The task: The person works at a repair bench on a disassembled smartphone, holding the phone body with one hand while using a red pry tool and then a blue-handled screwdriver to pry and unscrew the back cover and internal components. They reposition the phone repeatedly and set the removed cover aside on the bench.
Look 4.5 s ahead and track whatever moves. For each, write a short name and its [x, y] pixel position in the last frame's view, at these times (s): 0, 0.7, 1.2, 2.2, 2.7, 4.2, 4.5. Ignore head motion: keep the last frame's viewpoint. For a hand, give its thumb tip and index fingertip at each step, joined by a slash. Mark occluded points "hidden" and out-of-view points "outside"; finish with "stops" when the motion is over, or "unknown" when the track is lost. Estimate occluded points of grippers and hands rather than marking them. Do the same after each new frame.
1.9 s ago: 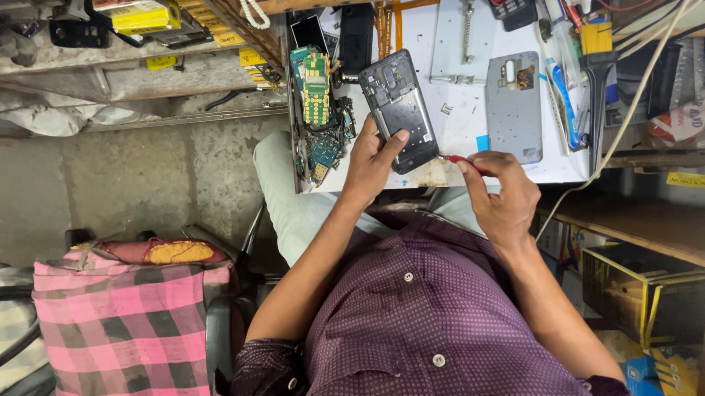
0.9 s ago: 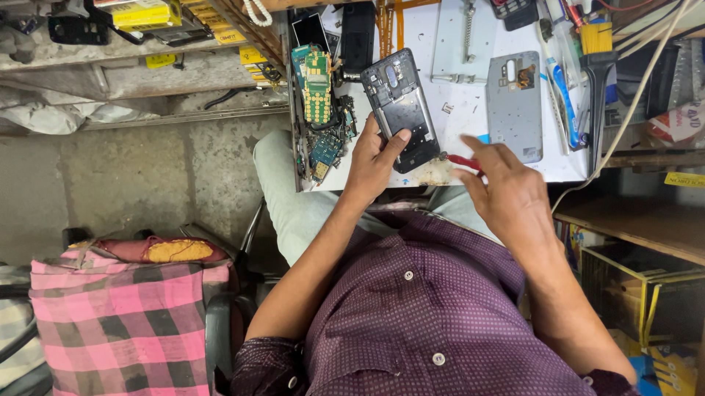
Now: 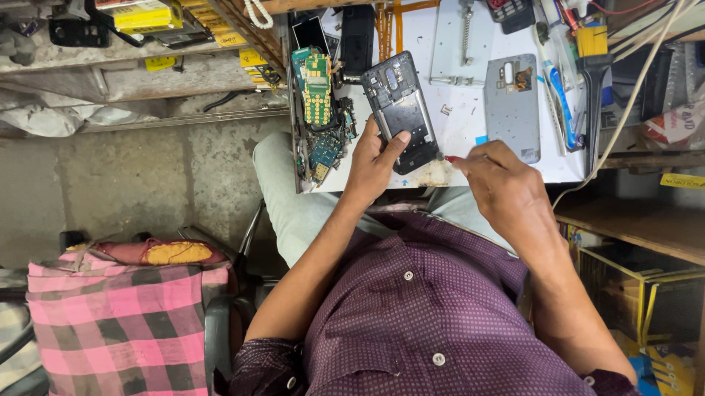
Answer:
dark smartphone body with exposed internals: [400, 112] [395, 111] [394, 112] [399, 108] [399, 105] [385, 101] [383, 103]
red precision screwdriver: [465, 163] [458, 160] [459, 162] [579, 86] [555, 66] [452, 146] [448, 149]
left hand: [405, 134]/[401, 112] [401, 132]/[397, 111] [400, 133]/[396, 110] [405, 129]/[400, 104] [405, 126]/[400, 101] [392, 122]/[385, 97] [391, 124]/[384, 99]
right hand: [465, 171]/[460, 155] [460, 168]/[455, 150] [466, 170]/[460, 156] [565, 85]/[569, 80] [551, 65]/[551, 63] [440, 151]/[472, 134] [436, 153]/[465, 137]

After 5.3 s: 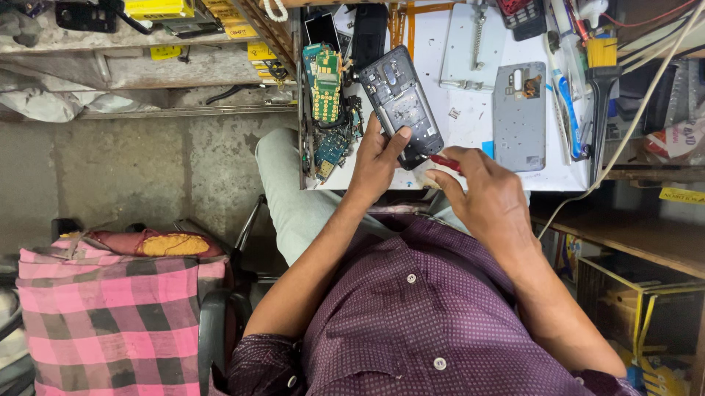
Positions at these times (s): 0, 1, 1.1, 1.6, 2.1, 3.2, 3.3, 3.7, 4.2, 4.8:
red precision screwdriver: [448, 163] [445, 157] [453, 159] [443, 156] [451, 161] [473, 155] [483, 154] [594, 121] [604, 92] [596, 76]
right hand: [440, 171]/[450, 158] [448, 163]/[445, 151] [447, 162]/[446, 151] [450, 165]/[445, 145] [448, 167]/[447, 149] [469, 163]/[468, 148] [479, 159]/[483, 148] [583, 117]/[592, 117] [584, 89]/[598, 80] [583, 81]/[595, 73]

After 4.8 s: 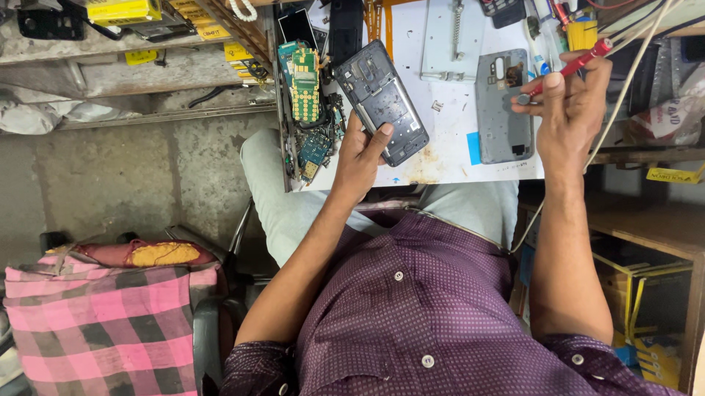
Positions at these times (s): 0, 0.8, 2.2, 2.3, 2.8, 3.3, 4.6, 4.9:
dark smartphone body with exposed internals: [381, 103] [373, 104] [370, 110] stops
red precision screwdriver: [566, 70] [478, 141] [401, 179] [394, 179] [392, 179] [389, 175] [392, 178] [399, 179]
right hand: [553, 77]/[566, 67] [460, 142]/[480, 132] [396, 187]/[404, 178] [396, 189]/[399, 173] [397, 195]/[393, 181] [399, 187]/[395, 166] [413, 192]/[395, 172] [412, 191]/[398, 173]

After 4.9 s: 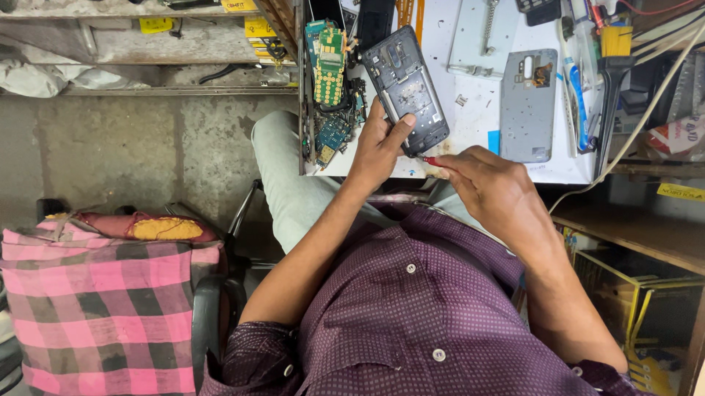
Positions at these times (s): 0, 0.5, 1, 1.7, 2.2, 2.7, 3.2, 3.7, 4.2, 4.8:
dark smartphone body with exposed internals: [405, 91] [405, 91] [407, 91] [417, 87] [416, 86] [419, 85] stops
red precision screwdriver: [438, 163] [440, 162] [557, 137] [651, 75] [650, 82] [640, 93] [616, 113] [602, 110] [606, 113] [623, 97]
grey phone back cover: [528, 106] [528, 106] [528, 106] [528, 106] [528, 106] [528, 106] [528, 106] [532, 103] [539, 102] [545, 87]
left hand: [412, 117]/[405, 88] [411, 116]/[404, 87] [412, 117]/[404, 87] [423, 111]/[414, 82] [421, 110]/[414, 81] [425, 109]/[416, 81] stops
right hand: [450, 176]/[438, 156] [452, 172]/[441, 156] [544, 141]/[554, 137] [616, 82]/[617, 82] [621, 94]/[619, 87] [624, 97]/[613, 98] [579, 122]/[588, 110] [562, 116]/[575, 101] [572, 117]/[580, 103] [586, 109]/[603, 86]

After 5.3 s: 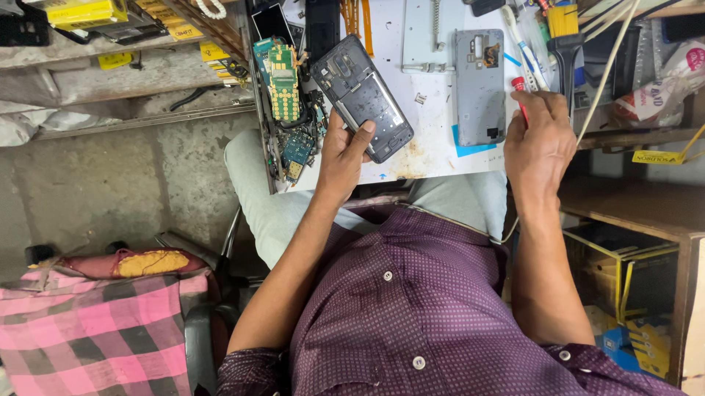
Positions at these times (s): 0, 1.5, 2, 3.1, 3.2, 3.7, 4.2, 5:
grey phone back cover: [480, 88] [502, 78] [486, 75] [485, 86] [485, 86] [482, 100] stops
right hand: [522, 117]/[519, 98] [438, 77]/[429, 66] [501, 61]/[501, 37] [533, 96]/[527, 79] [508, 110]/[513, 94] [467, 158]/[483, 128] [465, 167]/[479, 141] [456, 167]/[475, 140]

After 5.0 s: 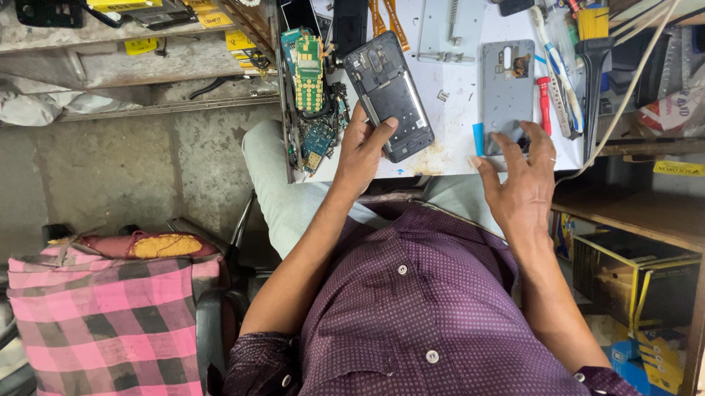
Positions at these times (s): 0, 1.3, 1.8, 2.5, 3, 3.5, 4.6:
dark smartphone body with exposed internals: [388, 97] [390, 100] [410, 95] [422, 106] [407, 109] [412, 112] [425, 122]
thick blue cylindrical tool: hidden hidden hidden outside hidden hidden [593, 247]
left hand: [392, 121]/[388, 92] [395, 115]/[396, 96] [418, 106]/[412, 87] [430, 119]/[423, 101] [412, 119]/[409, 102] [417, 121]/[416, 102] [425, 126]/[416, 94]
right hand: [477, 162]/[497, 136] [535, 148]/[542, 145] [639, 192]/[651, 199] outside unknown

